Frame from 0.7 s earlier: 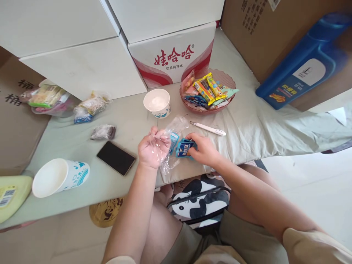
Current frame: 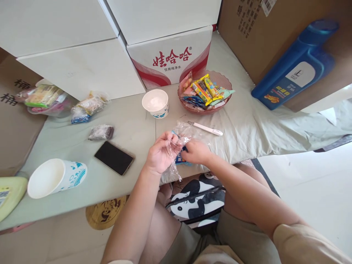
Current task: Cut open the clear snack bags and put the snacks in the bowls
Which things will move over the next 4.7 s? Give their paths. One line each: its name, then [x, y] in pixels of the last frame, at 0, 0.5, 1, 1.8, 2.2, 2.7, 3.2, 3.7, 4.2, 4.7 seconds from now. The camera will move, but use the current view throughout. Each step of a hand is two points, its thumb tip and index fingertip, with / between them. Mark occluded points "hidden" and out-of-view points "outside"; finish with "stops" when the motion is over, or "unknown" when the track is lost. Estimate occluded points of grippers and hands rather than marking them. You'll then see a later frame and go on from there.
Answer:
clear plastic wrap: [177, 149] [149, 146] [147, 150] [147, 144] [148, 145] [144, 149] [150, 146] [152, 146] [152, 147] [160, 154]
bunch of blue snack packets: [181, 154] [177, 150] [176, 153] [177, 155] [185, 145] [215, 112] [206, 77] [196, 94] [196, 101] [199, 99]
left hand: [172, 139]/[165, 142] [131, 132]/[127, 136] [133, 136]/[129, 137] [132, 137]/[131, 140] [131, 139]/[130, 141] [124, 142]/[122, 144] [132, 136]/[130, 138] [135, 135]/[133, 137] [135, 135]/[133, 136] [144, 131]/[146, 133]
right hand: [183, 151]/[176, 145] [185, 151]/[181, 146] [185, 151]/[181, 147] [186, 153]/[182, 150] [190, 145]/[191, 141] [217, 114]/[220, 105] [213, 83]/[210, 71] [197, 98]/[193, 91] [189, 99]/[190, 93] [177, 144]/[181, 137]

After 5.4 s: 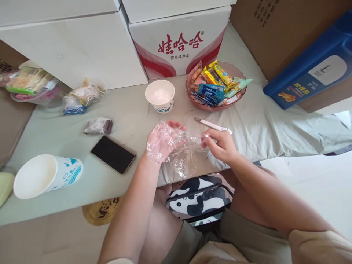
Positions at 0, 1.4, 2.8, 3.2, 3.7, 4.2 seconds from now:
clear plastic wrap: [179, 149] [190, 134] [196, 149] [207, 170] [199, 145] [199, 146]
left hand: [163, 123]/[171, 122] [166, 127]/[159, 123] [169, 131]/[165, 135] [180, 136]/[176, 136] [189, 141]/[186, 138] [187, 139]/[184, 135]
right hand: [202, 135]/[201, 142] [223, 120]/[221, 112] [231, 119]/[217, 131] [195, 154]/[192, 153] [201, 133]/[201, 134] [204, 133]/[202, 133]

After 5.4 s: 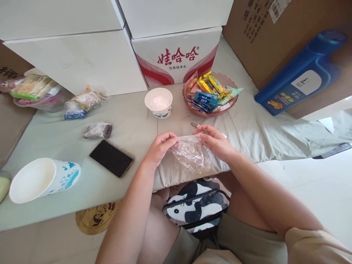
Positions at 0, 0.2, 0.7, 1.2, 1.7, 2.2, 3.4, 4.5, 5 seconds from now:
clear plastic wrap: [190, 151] [190, 150] [190, 153] [192, 156] [189, 151] [186, 143] [190, 134] hidden hidden
left hand: [179, 138]/[177, 141] [181, 140]/[177, 136] [184, 141]/[179, 138] [185, 146]/[184, 144] [182, 140]/[178, 136] [183, 138]/[180, 136] [190, 134]/[191, 131] [183, 99]/[178, 100] [107, 108]/[102, 104]
right hand: [198, 137]/[197, 130] [196, 141]/[197, 130] [196, 140]/[196, 132] [195, 143]/[194, 136] [193, 143]/[194, 136] [192, 143]/[197, 144] [196, 138]/[196, 134] [181, 143]/[176, 146] [178, 152]/[174, 156]

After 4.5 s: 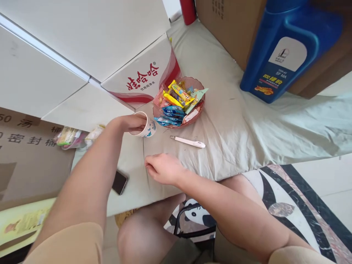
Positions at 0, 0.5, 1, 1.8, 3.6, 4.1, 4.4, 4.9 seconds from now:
clear plastic wrap: [104, 159] [104, 159] [111, 155] [160, 151] [152, 157] [154, 156] [149, 157] [144, 155]
bunch of brown cocoa snack packets: [106, 158] [106, 158] [112, 155] [161, 152] [151, 158] [154, 157] [149, 158] [145, 156]
left hand: [154, 120]/[151, 120] [93, 149]/[87, 149] [116, 157]/[109, 154] [147, 153]/[153, 150] [132, 158]/[148, 149] [139, 156]/[151, 150] [134, 157]/[148, 151] [129, 156]/[143, 148]
right hand: [150, 168]/[148, 170] [153, 174]/[151, 178] [159, 177]/[160, 179] [171, 163]/[160, 151] unknown

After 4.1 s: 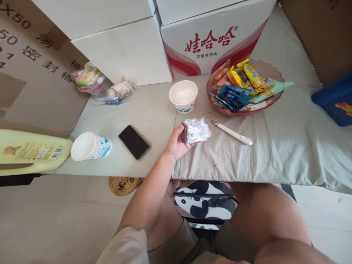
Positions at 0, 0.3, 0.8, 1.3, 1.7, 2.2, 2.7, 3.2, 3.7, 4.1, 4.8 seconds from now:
clear plastic wrap: [196, 131] [192, 129] [185, 126] [190, 128] [183, 127] [203, 138] [192, 136] [194, 140] [200, 136] [206, 127] [201, 135]
bunch of brown cocoa snack packets: [194, 132] [190, 131] [183, 128] [188, 130] [181, 129] [203, 140] [195, 141] [196, 142] [202, 137] [201, 130] [205, 136]
white utility knife: [233, 133] [233, 133] [230, 131] [219, 135] [228, 131] [236, 131] [239, 132] stops
left hand: [184, 124]/[194, 124] [181, 123]/[192, 123] [174, 120]/[186, 118] [183, 121]/[190, 123] [172, 118]/[184, 120] [204, 146]/[203, 135] [182, 123]/[182, 125] [184, 127]/[176, 123] [186, 134]/[186, 129] [184, 128]/[185, 128] [191, 139]/[189, 140]

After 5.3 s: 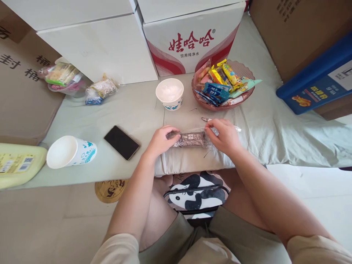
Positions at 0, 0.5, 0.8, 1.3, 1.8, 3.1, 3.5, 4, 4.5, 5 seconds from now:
clear plastic wrap: [191, 139] [193, 139] [190, 139] [183, 142] [182, 133] [180, 142] [178, 134] [183, 141] [170, 135] [162, 128]
bunch of brown cocoa snack packets: [192, 139] [194, 140] [191, 140] [185, 140] [191, 134] [192, 140] [197, 140] [212, 133] [208, 136] [215, 131]
left hand: [179, 135]/[180, 134] [179, 141]/[181, 137] [176, 135]/[177, 135] [175, 135]/[172, 136] [178, 130]/[175, 129] [177, 124]/[173, 126] [162, 115]/[163, 124] [170, 123]/[165, 129] [150, 117]/[147, 126] [131, 114]/[131, 122]
right hand: [206, 128]/[205, 131] [211, 140]/[208, 143] [211, 147]/[208, 148] [192, 145]/[191, 132] [189, 138]/[195, 137] [194, 144]/[192, 140] [198, 138]/[196, 136] [225, 118]/[197, 123] [212, 124]/[198, 127] [217, 121]/[209, 125]

